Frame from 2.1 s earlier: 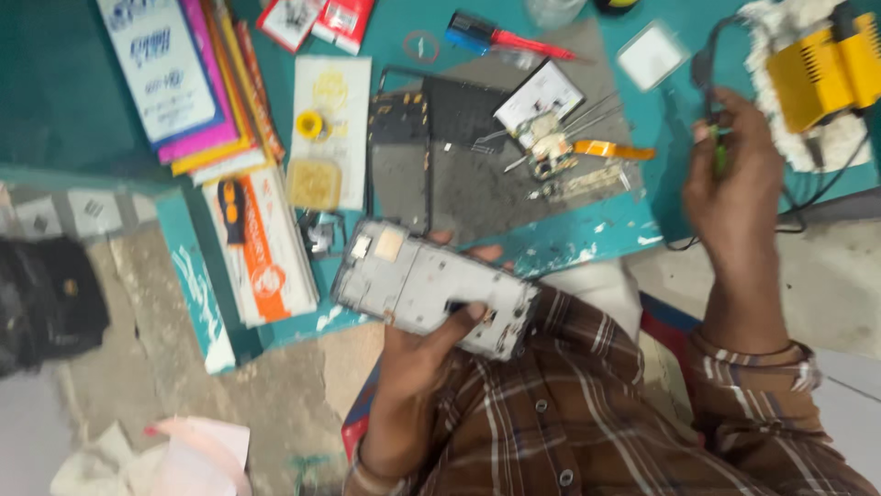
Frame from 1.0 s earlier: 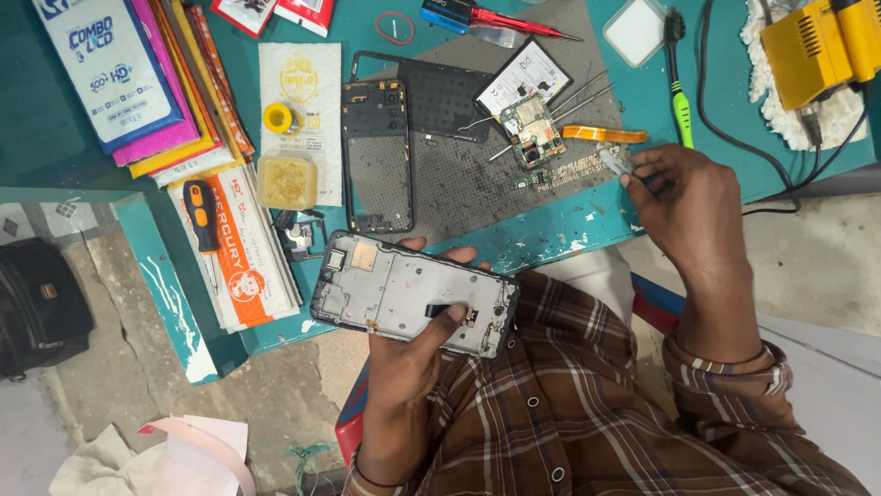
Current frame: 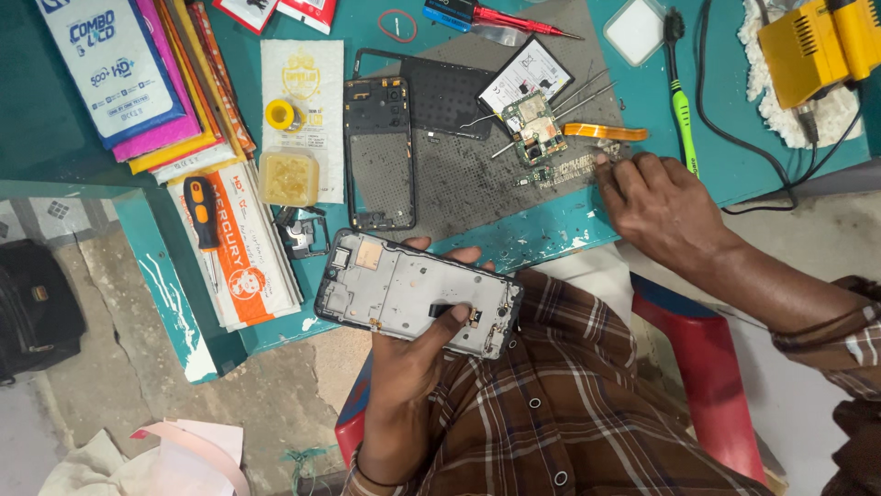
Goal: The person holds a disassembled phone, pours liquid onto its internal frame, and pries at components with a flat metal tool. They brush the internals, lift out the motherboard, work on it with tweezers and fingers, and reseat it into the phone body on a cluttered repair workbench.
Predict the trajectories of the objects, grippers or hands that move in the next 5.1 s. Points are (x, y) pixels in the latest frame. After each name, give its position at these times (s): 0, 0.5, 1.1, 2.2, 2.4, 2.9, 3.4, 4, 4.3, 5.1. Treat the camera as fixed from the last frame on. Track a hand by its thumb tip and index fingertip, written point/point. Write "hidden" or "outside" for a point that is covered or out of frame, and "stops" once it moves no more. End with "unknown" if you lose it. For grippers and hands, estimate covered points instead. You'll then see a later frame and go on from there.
grey phone internal frame: (417, 293) (417, 293) (421, 290) (422, 303) (431, 318) (445, 334) (449, 341) (451, 346) (455, 348) (456, 352)
small metal blade: (603, 156) (618, 172) (613, 175) (583, 300) (573, 343) (550, 309) stops
left hand: (462, 309)/(425, 249) (463, 310)/(425, 244) (467, 308)/(428, 241) (475, 284)/(394, 238) (502, 304)/(501, 239) (512, 312)/(521, 248) (514, 307)/(512, 249) (537, 296)/(508, 243) (524, 305)/(517, 253) (526, 310)/(515, 264)
right hand: (632, 194)/(605, 156) (654, 214)/(625, 175) (628, 199)/(609, 185) (680, 254)/(676, 253) (594, 368)/(614, 350) (561, 340)/(592, 321) (557, 341)/(588, 322) (554, 348)/(585, 329) stops

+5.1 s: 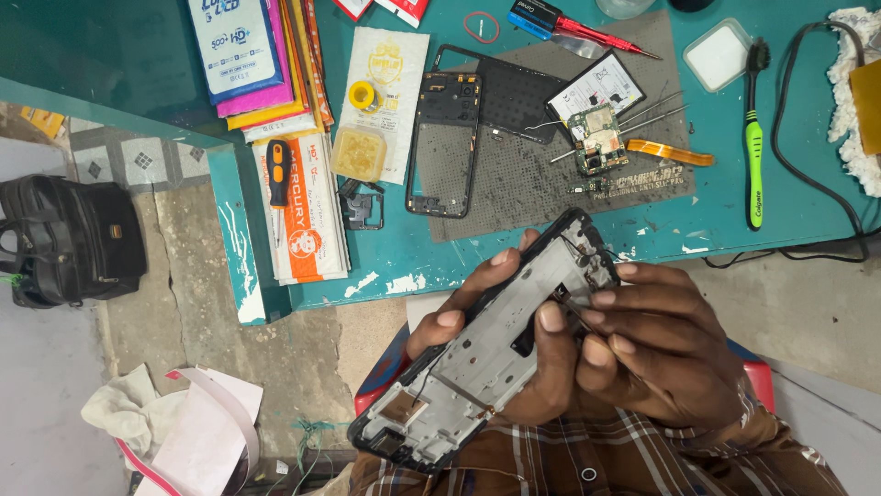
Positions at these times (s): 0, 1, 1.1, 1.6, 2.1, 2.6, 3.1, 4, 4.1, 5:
grey phone internal frame: (483, 340) (483, 342) (483, 342) (483, 342) (482, 342) (482, 342) (483, 341) (484, 341) (483, 340) (433, 273)
left hand: (557, 314)/(555, 266) (562, 313)/(550, 268) (560, 317)/(543, 271) (559, 314)/(530, 273) (557, 314)/(494, 283) (553, 312)/(483, 286) (563, 309)/(541, 269) (559, 306)/(553, 264) (558, 312)/(549, 269) (489, 260)/(411, 211)
right hand: (580, 360)/(618, 339) (587, 353)/(614, 335) (583, 354)/(610, 334) (585, 353)/(613, 336) (586, 356)/(615, 336) (584, 358)/(612, 337) (586, 355)/(611, 334) (587, 352)/(615, 333) (587, 352)/(616, 335) (679, 223)/(695, 230)

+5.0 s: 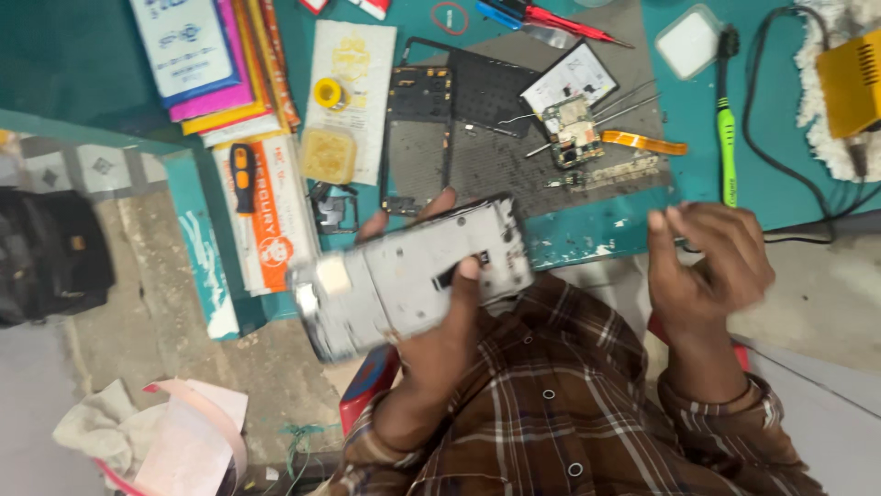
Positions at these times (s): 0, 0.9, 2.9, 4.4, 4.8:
grey phone internal frame: (413, 276) (446, 276) (531, 279) (558, 305) (526, 276)
dark bottle with label: hidden hidden outside (647, 181) (759, 115)
left hand: (469, 260)/(388, 213) (473, 289)/(460, 260) (543, 286)/(542, 244) (562, 305)/(567, 238) (522, 284)/(520, 225)
right hand: (657, 212)/(673, 218) (644, 196)/(653, 201) (748, 51)/(792, 6) (611, 243)/(569, 244) (704, 162)/(729, 131)

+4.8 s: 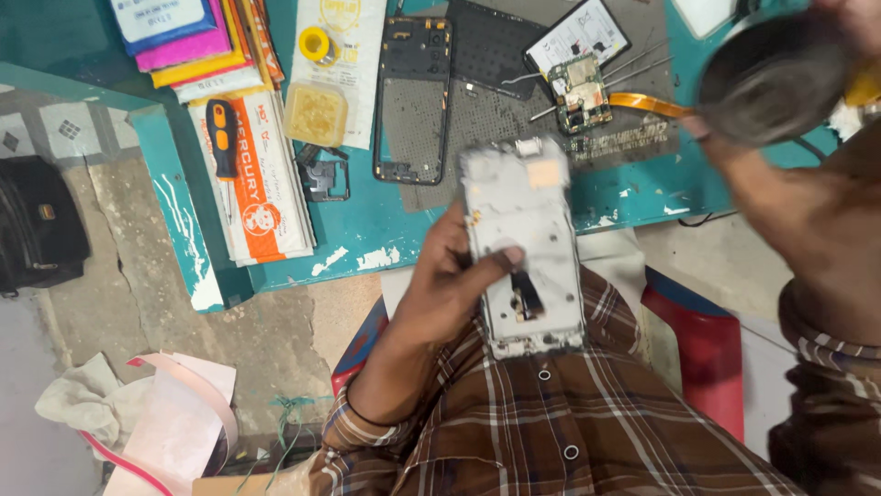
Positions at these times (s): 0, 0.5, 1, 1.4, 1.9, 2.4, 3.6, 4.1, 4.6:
grey phone internal frame: (523, 248) (482, 195) (420, 175) (419, 178) (425, 177) (425, 174) (424, 179) (407, 219) (419, 251)
dark bottle with label: (774, 79) (762, 157) (673, 220) (672, 198) (671, 193) (701, 170) (694, 157) hidden hidden
left hand: (519, 256)/(518, 194) (468, 222)/(431, 151) (441, 218)/(363, 171) (449, 225)/(364, 179) (456, 224)/(374, 180) (444, 223)/(372, 172) (443, 228)/(370, 181) (398, 250)/(378, 218) (400, 272)/(401, 201)
right hand: (712, 129)/(741, 96) (695, 190)/(804, 118) (663, 237)/(643, 219) (652, 202)/(628, 201) (643, 209)/(625, 202) (691, 189)/(662, 175) (664, 170)/(652, 155) unknown

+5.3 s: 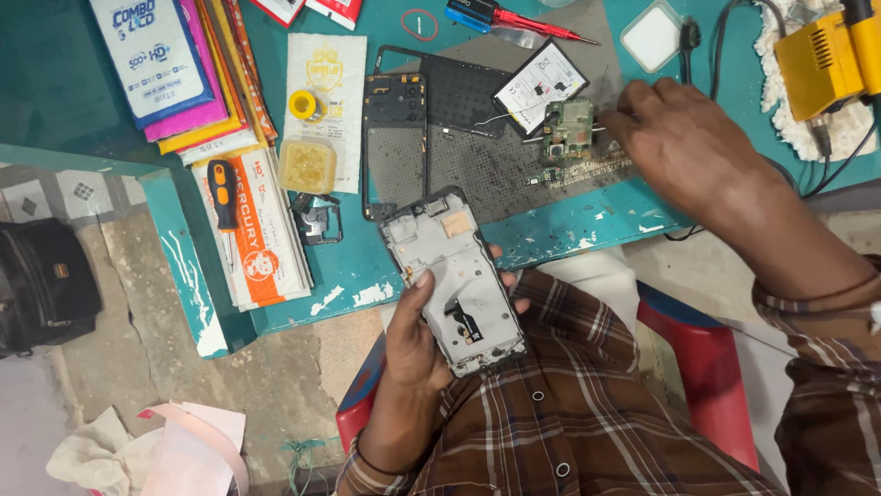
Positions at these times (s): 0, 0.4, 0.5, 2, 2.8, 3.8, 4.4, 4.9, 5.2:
grey phone internal frame: (453, 282) (459, 287) (464, 292) (526, 364) (478, 201) (488, 285) (495, 304) stops
long flat metal tweezers: (600, 130) (671, 135) (695, 139) (724, 278) (749, 170) (785, 271) (773, 317) (770, 319) (778, 325)
motherboard with orange flex cable: (569, 131) (557, 128) (552, 132) stops
left hand: (422, 272)/(473, 235) (440, 271)/(470, 230) (450, 272)/(479, 232) (512, 328)/(538, 281) (594, 246)/(502, 122) (606, 361)/(547, 215) (620, 386)/(592, 251) (614, 388)/(585, 244) (609, 388)/(566, 234)
right hand: (638, 143)/(612, 117) (714, 160)/(677, 125) (747, 168)/(716, 123) (632, 297)/(644, 269) (612, 146)/(648, 116) (617, 237)/(653, 215) (617, 264)/(660, 248) stops

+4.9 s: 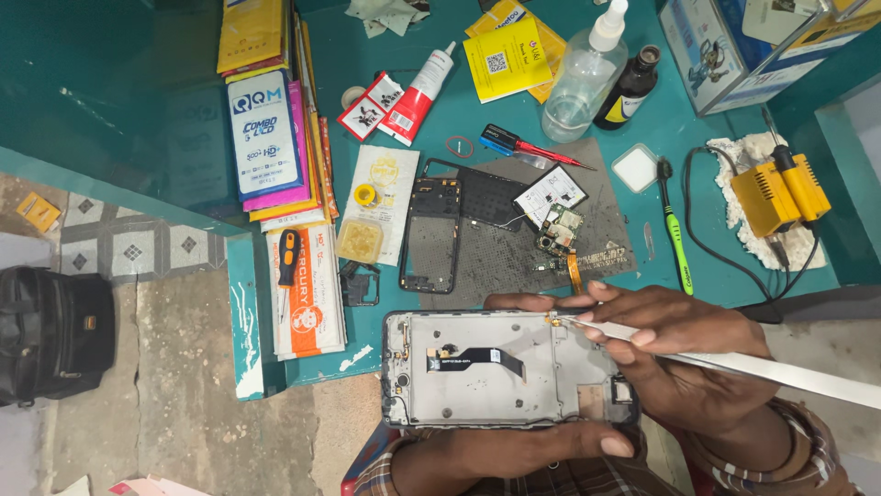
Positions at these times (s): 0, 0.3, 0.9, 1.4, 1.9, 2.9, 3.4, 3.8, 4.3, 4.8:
left hand: (617, 453)/(587, 320) (612, 448)/(571, 311) (620, 455)/(579, 314) (626, 467)/(590, 334) (624, 463)/(592, 335) (627, 468)/(600, 340) (616, 460)/(594, 333) (618, 458)/(592, 334) (622, 459)/(604, 342) (616, 447)/(581, 318)
right hand: (613, 336)/(651, 324) (615, 339)/(653, 326) (625, 342)/(660, 329) (622, 345)/(658, 333) (620, 348)/(653, 334) (620, 354)/(653, 339) (618, 357)/(653, 339) (623, 354)/(655, 339) (621, 347)/(651, 333) (616, 337)/(656, 326)

